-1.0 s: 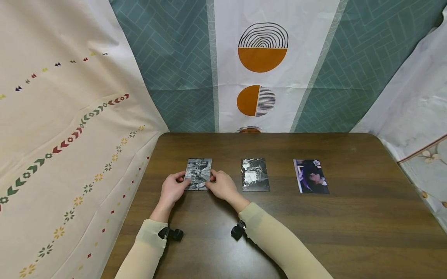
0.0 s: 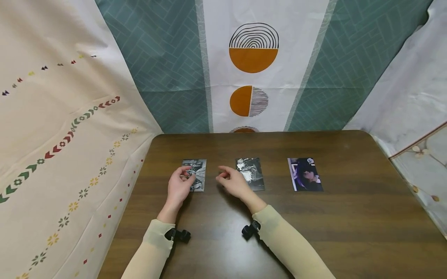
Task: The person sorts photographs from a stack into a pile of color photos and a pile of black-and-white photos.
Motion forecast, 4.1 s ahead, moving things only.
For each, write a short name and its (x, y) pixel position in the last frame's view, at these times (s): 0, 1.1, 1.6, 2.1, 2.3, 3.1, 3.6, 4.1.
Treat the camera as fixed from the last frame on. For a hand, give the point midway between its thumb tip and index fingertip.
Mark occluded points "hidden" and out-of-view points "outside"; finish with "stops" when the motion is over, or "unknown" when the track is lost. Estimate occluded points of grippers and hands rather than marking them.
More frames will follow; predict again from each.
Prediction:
left hand: (192, 172) (232, 179) (236, 180) (236, 181) (236, 181) (235, 180) (236, 180) (236, 177)
right hand: (215, 173) (257, 172) (260, 178) stops

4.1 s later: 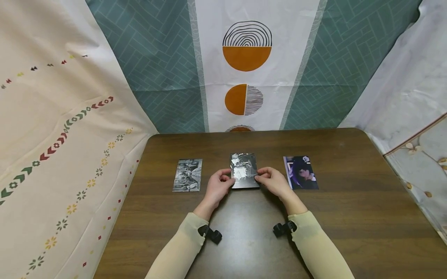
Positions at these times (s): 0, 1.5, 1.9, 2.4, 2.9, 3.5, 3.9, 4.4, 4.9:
glossy black-and-white photograph: (244, 170) (219, 168) (211, 170) (197, 173) (189, 173) stops
left hand: (232, 175) (206, 174) (196, 176) (183, 180) (175, 177) (173, 179) stops
right hand: (255, 175) (230, 173) (219, 175) (206, 178) (198, 178) (195, 180) stops

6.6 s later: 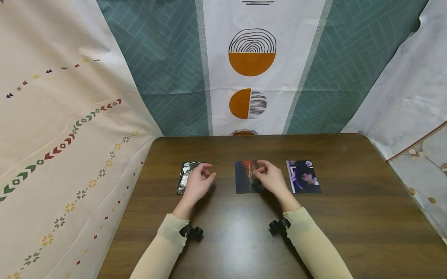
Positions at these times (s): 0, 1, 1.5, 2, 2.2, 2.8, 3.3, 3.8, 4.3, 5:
red and blue sunset photograph: (248, 177) (248, 177) (248, 176) (248, 175) (248, 174) (249, 171) (249, 172) (260, 172) (288, 171) (303, 174)
left hand: (211, 171) (235, 182) (236, 183) (236, 182) (236, 181) (236, 181) (237, 181) (248, 181) (276, 179) (293, 187)
right hand: (254, 168) (260, 178) (258, 178) (258, 179) (258, 179) (259, 176) (259, 176) (272, 176) (300, 176) (316, 179)

